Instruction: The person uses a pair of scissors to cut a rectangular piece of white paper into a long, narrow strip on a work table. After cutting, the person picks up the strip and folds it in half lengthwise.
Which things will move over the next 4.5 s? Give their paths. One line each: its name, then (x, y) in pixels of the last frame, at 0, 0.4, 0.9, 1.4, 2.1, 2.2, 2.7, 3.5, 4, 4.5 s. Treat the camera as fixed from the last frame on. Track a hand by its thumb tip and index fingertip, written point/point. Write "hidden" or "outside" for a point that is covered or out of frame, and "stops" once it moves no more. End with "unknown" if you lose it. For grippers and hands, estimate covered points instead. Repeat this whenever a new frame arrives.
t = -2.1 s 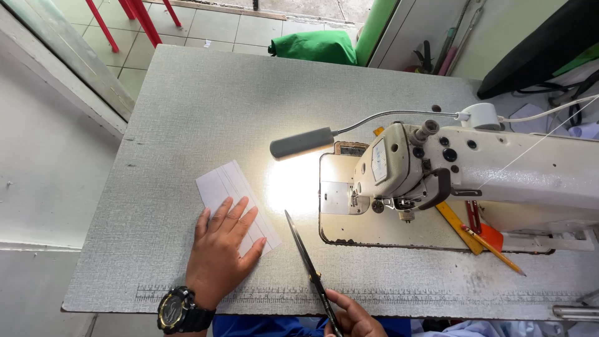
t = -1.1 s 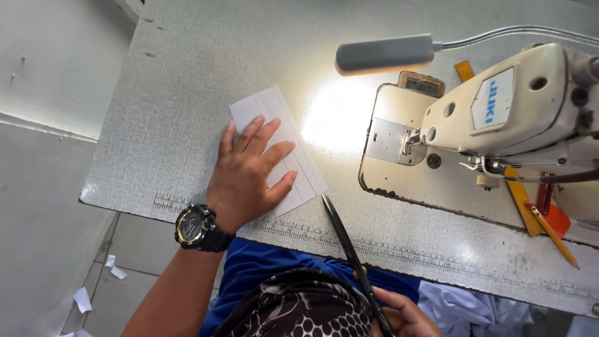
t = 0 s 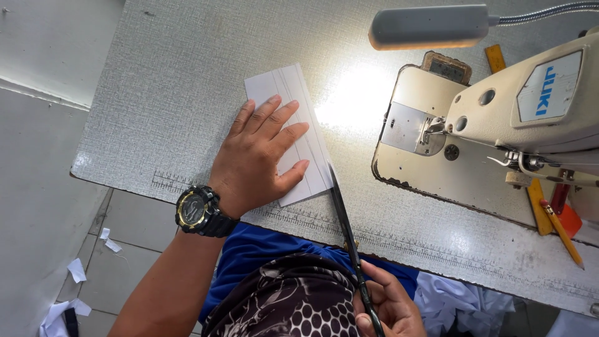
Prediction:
black scissors: (353, 251) (352, 250) (352, 250) (352, 250) (352, 249) (353, 249) (351, 249) (354, 244) (351, 241) (349, 234)
white paper with drawn lines: (290, 135) (290, 135) (289, 135) (294, 148) (296, 154) (296, 155) (304, 172) (309, 189) (313, 199) (312, 204)
left hand: (305, 162)/(306, 127) (305, 162)/(306, 128) (305, 162)/(306, 129) (307, 171)/(312, 140) (307, 172)/(312, 148) (304, 167)/(307, 135) (307, 178)/(299, 141) (313, 196)/(306, 157) (318, 208)/(310, 168) (318, 212)/(311, 173)
right hand: (357, 316)/(362, 262) (355, 314)/(362, 261) (356, 315)/(364, 264) (357, 313)/(363, 261) (357, 312)/(364, 262) (356, 315)/(364, 263) (353, 310)/(361, 260) (352, 305)/(360, 253) (348, 301)/(358, 250) (347, 289)/(355, 241)

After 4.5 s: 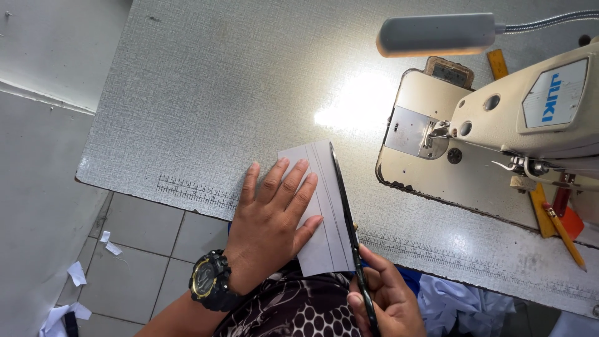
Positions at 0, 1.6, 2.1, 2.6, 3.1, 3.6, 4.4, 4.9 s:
black scissors: (353, 238) (360, 283) (352, 277) (350, 276) (350, 276) (351, 275) (348, 270) (347, 267)
white paper with drawn lines: (316, 208) (290, 154) (290, 156) (289, 155) (289, 156) (288, 156) (292, 165) (294, 172)
left hand: (322, 216)/(316, 177) (304, 178)/(285, 119) (304, 181)/(286, 123) (305, 181)/(285, 122) (305, 182)/(285, 123) (305, 182)/(285, 123) (298, 177)/(289, 132) (302, 184)/(291, 141)
right hand: (351, 292)/(359, 245) outside/(373, 302) outside/(364, 294) outside/(362, 292) outside/(361, 293) outside/(361, 290) outside/(360, 286) outside/(360, 284)

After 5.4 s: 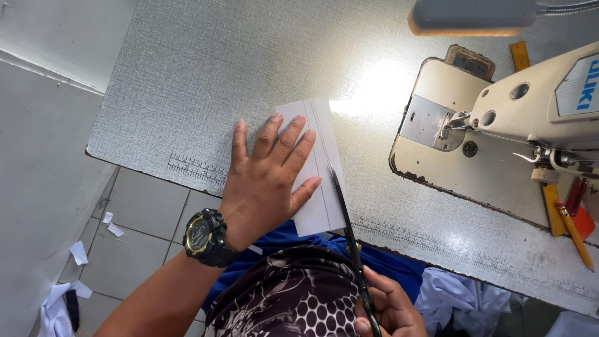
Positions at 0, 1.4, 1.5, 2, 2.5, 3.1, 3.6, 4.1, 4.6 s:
black scissors: (354, 252) (357, 245) (356, 241) (354, 236) (353, 233) (349, 226) (376, 231) (388, 245) hidden
white paper with drawn lines: (312, 167) (319, 181) (318, 183) (321, 187) (321, 195) (317, 199) (305, 180) (284, 145) (287, 143)
tapered white paper strip: hidden hidden hidden hidden hidden (344, 171) (345, 185) (369, 169) (369, 171)
left hand: (320, 178)/(313, 133) (317, 186)/(309, 143) (317, 187)/(309, 144) (318, 192)/(310, 149) (320, 200)/(312, 156) (320, 204)/(314, 159) (302, 183)/(295, 146) (294, 167)/(280, 133) (298, 166)/(282, 125)
right hand: (355, 321)/(366, 269) (354, 311)/(366, 259) (353, 307)/(364, 256) (350, 303)/(362, 251) (349, 297)/(359, 247) (346, 283)/(354, 235) (375, 308)/(388, 248) (390, 318)/(401, 263) unknown

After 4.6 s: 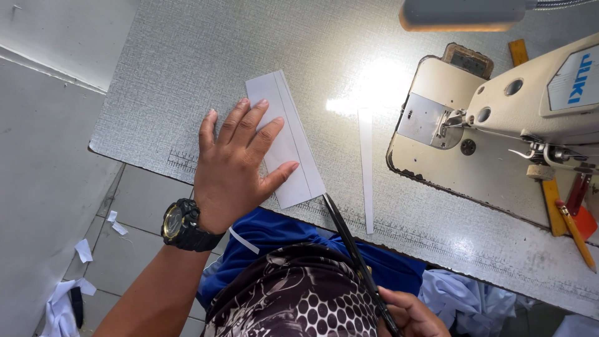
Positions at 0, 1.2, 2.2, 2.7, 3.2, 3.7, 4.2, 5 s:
black scissors: hidden (351, 252) (347, 250) (344, 245) (342, 241) (340, 236) stops
white paper with drawn lines: (285, 139) (285, 140) (284, 140) (285, 142) (287, 145) (291, 155) (296, 164) (300, 178)
left hand: (296, 162)/(280, 122) (301, 172)/(279, 123) (310, 188)/(277, 122) (310, 192)/(280, 125) (311, 196)/(282, 129) (315, 204)/(287, 138) (311, 197)/(291, 143) (311, 197)/(295, 153)

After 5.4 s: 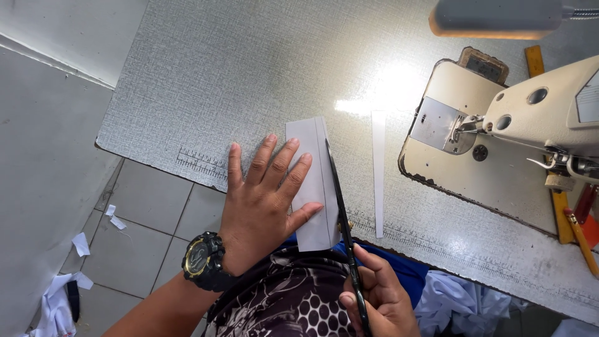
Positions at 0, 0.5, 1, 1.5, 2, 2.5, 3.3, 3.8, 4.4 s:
black scissors: (346, 233) (342, 224) (343, 212) (378, 219) (365, 271) (363, 264) (359, 247) stops
white paper with drawn lines: (313, 184) (311, 185) (310, 187) (265, 123) (264, 89) (295, 133) (310, 174) stops
left hand: (323, 203)/(308, 159) (322, 204)/(308, 159) (322, 206)/(308, 160) (276, 148)/(252, 90) (274, 112)/(259, 74) (313, 177)/(299, 119) (324, 237)/(334, 198) stops
right hand: (344, 293)/(353, 246) (337, 285)/(348, 237) (340, 269)/(350, 222) (380, 284)/(386, 232) (394, 319)/(380, 293) unknown

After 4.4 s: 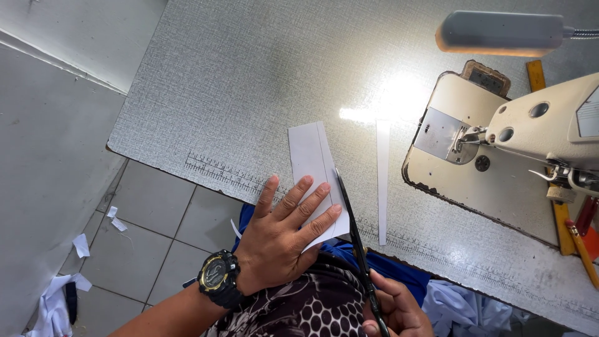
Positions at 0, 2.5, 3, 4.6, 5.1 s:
black scissors: (360, 253) (360, 272) (354, 265) hidden hidden
white paper with drawn lines: (316, 183) (298, 138) (297, 137) (305, 140) (305, 144)
left hand: (325, 244)/(340, 209) (310, 180)/(310, 145) (311, 181)/(308, 144) (302, 174)/(296, 133) (300, 178)/(294, 136)
right hand: (362, 324)/(373, 272) outside/(372, 290) (362, 336)/(367, 283) unknown

